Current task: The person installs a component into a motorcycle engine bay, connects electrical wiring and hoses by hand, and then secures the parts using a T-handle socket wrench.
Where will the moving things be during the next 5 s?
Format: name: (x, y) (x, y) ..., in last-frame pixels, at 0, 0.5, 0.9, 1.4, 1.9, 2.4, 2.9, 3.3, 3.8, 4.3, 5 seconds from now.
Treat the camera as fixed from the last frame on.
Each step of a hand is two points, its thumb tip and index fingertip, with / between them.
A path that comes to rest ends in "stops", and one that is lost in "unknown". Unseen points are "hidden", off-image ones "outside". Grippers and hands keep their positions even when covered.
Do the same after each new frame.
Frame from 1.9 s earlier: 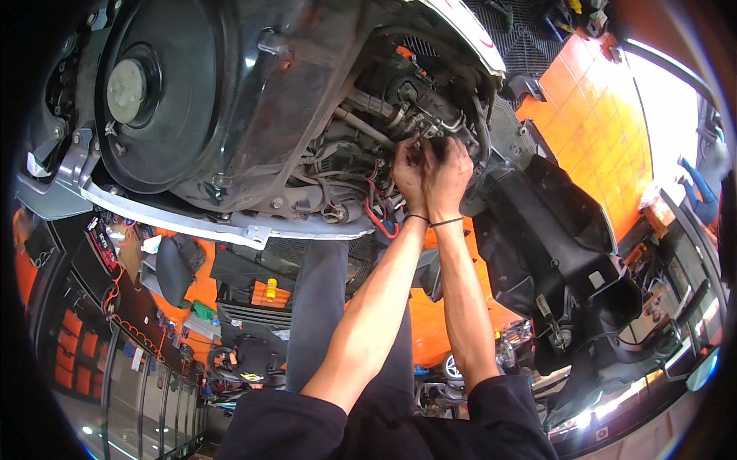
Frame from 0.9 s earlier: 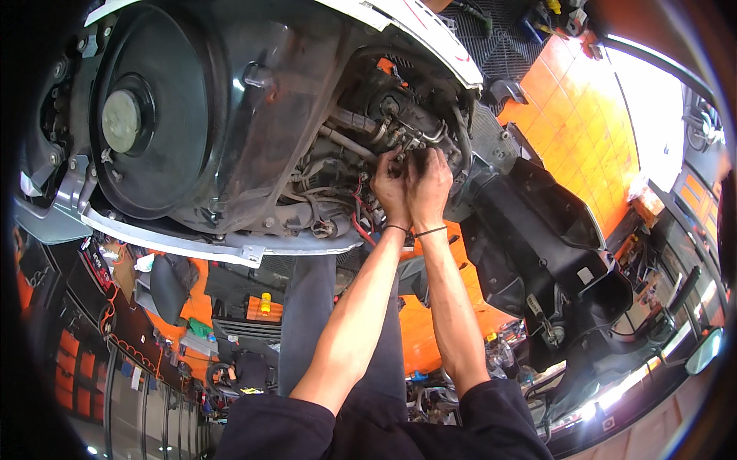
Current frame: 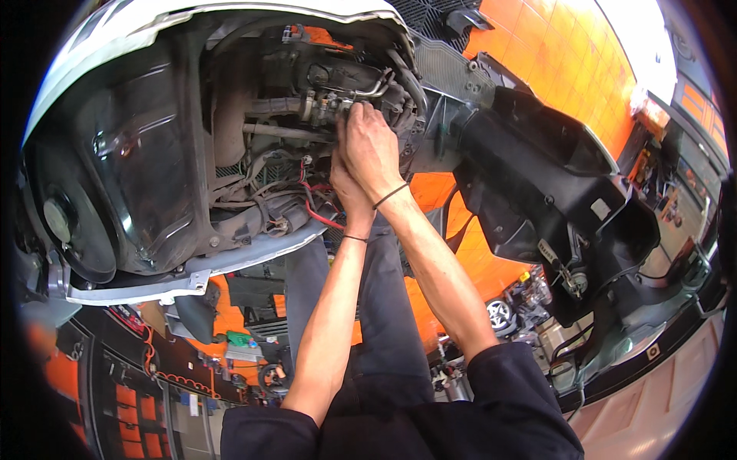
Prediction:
left hand: (365, 153)/(352, 137) (358, 172)/(355, 159) (360, 150)/(354, 140) (360, 163)/(352, 155) (391, 175)/(390, 163) (415, 199)/(417, 182) (388, 178)/(378, 152) (373, 168)/(373, 144) (354, 156)/(348, 132) (323, 115)/(341, 111) (339, 115)/(353, 114)
right hand: (344, 122)/(356, 120) (331, 116)/(341, 125) (323, 122)/(329, 117) (358, 101)/(350, 129) (449, 145)/(447, 144) (465, 174)/(467, 174) (357, 162)/(359, 141) (358, 153)/(360, 132) (345, 150)/(349, 133) (342, 127)/(350, 119) (353, 144)/(364, 127)

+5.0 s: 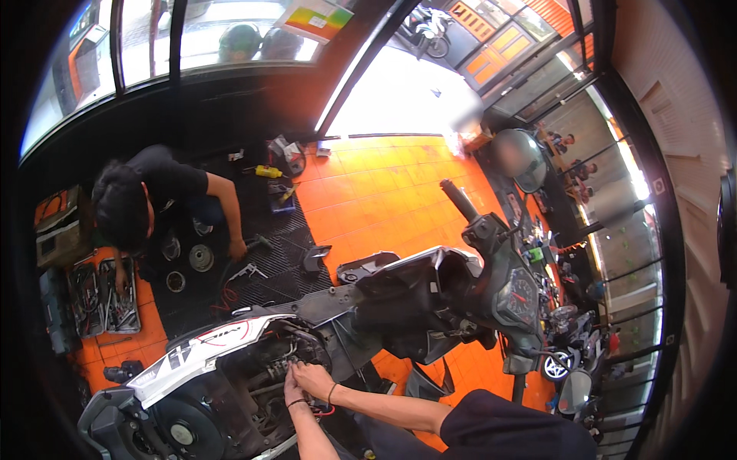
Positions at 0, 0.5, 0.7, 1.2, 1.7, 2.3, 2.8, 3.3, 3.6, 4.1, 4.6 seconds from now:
right hand: (297, 376)/(296, 366) (286, 374)/(290, 372) (293, 366)/(298, 367) (288, 378)/(287, 368) (275, 367)/(282, 371) (297, 369)/(299, 370) (297, 365)/(301, 379) (305, 364)/(308, 376) (302, 362)/(312, 377) (300, 367)/(309, 368) (304, 375)/(310, 373)

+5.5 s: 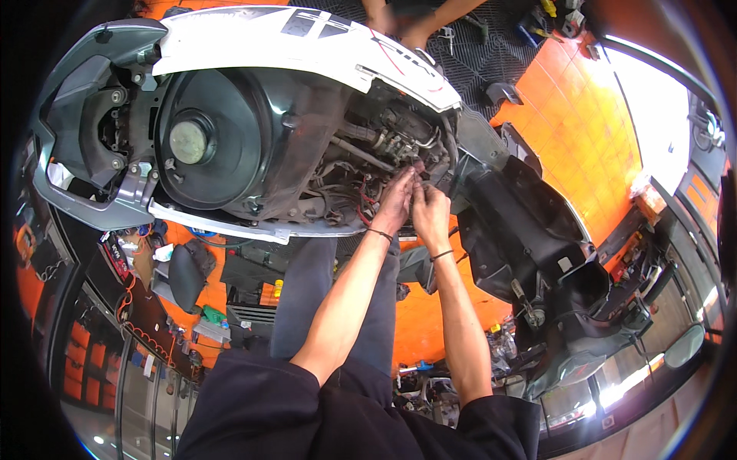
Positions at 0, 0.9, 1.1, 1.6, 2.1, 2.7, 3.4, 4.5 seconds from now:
small metal hand tool: (418, 179) (416, 184) (416, 177) (426, 170) (433, 170) (427, 173) (458, 183) hidden
left hand: (410, 168)/(421, 164) (410, 163)/(415, 164) (407, 159)/(418, 160) (414, 156)/(432, 155) (425, 150)/(424, 163) (403, 154)/(417, 165) (407, 177)/(403, 176) (414, 189)/(415, 184)
right hand: (419, 184)/(416, 194) (414, 188)/(420, 201) (415, 179)/(422, 190) (434, 165)/(419, 180) (430, 186)/(437, 177) (425, 174)/(432, 182) (457, 189)/(457, 190) (453, 138)/(458, 131)

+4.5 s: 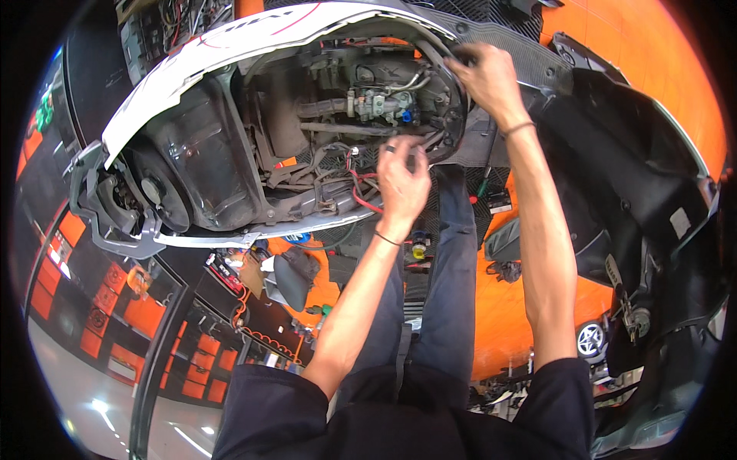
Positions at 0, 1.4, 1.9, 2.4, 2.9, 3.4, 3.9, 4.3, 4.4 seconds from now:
gray rubber fuel hose: (436, 60) (411, 47) (414, 51) (406, 51) (406, 51) (419, 54) (403, 52) stops
left hand: (419, 147)/(418, 139) (427, 125)/(400, 80) (426, 125)/(405, 82) (420, 115)/(404, 104) (424, 113)/(409, 105) (418, 92)/(409, 86) (414, 99)/(403, 94) (412, 102)/(401, 100) (411, 103)/(400, 101)
right hand: (445, 62)/(452, 51) (410, 77)/(420, 68) (421, 82)/(430, 70) (464, 134)/(472, 121) (461, 129)/(470, 113) (416, 107)/(423, 100) (414, 108)/(418, 100) (412, 110)/(412, 103) (411, 111)/(411, 103)

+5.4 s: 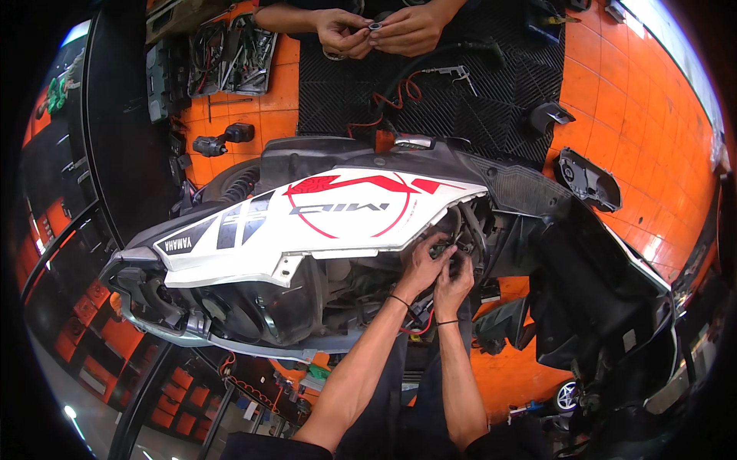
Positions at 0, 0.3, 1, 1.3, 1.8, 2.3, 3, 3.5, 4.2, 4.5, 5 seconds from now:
small metal hand tool: hidden hidden hidden hidden hidden hidden (519, 264) (406, 267) (409, 257) (413, 251) (411, 263)
left hand: (455, 249)/(447, 241) (457, 251)/(447, 243) (455, 253)/(444, 244) (451, 251)/(440, 244) (443, 242)/(435, 231) (431, 223)/(429, 213) (394, 249)/(388, 238) (412, 248)/(396, 224) (407, 246)/(401, 227) (397, 247)/(400, 241) (418, 235)/(427, 235)
right hand: (448, 256)/(453, 252) (453, 254)/(456, 254) (452, 264)/(452, 252) (449, 260)/(448, 251) (451, 266)/(459, 254) (490, 251)/(500, 246) (512, 264)/(515, 262) (405, 274)/(407, 263) (406, 263)/(409, 260) (415, 250)/(419, 243) (406, 270)/(420, 260)

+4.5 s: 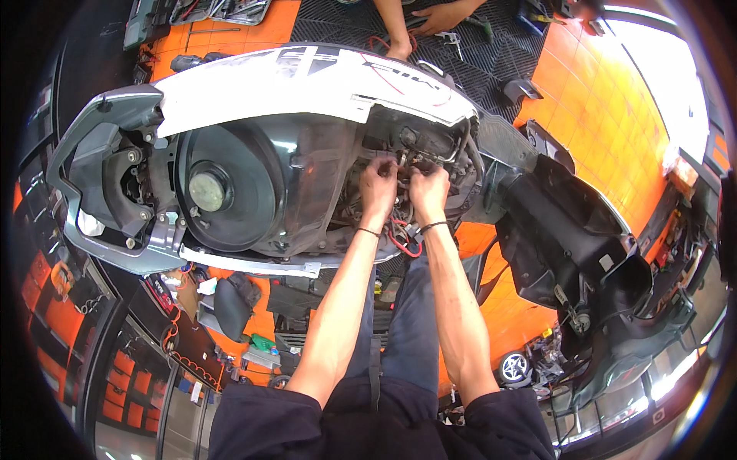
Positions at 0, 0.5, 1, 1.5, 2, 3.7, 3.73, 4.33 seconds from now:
small metal hand tool: (412, 168) (419, 171) (428, 175) (440, 173) (435, 173) (427, 174) (423, 177) hidden
left hand: (399, 161)/(398, 158) (415, 156)/(423, 157) (418, 154)/(426, 159) (421, 154)/(428, 158) (421, 156)/(437, 157) (408, 156)/(421, 158) (409, 156)/(424, 156) (402, 152)/(417, 155)
right hand: (415, 166)/(417, 162) (416, 176)/(426, 170) (426, 173)/(427, 186) (434, 176)/(445, 171) (437, 169)/(428, 174) (420, 173)/(415, 181) (421, 173)/(411, 182) (402, 174)/(403, 186)

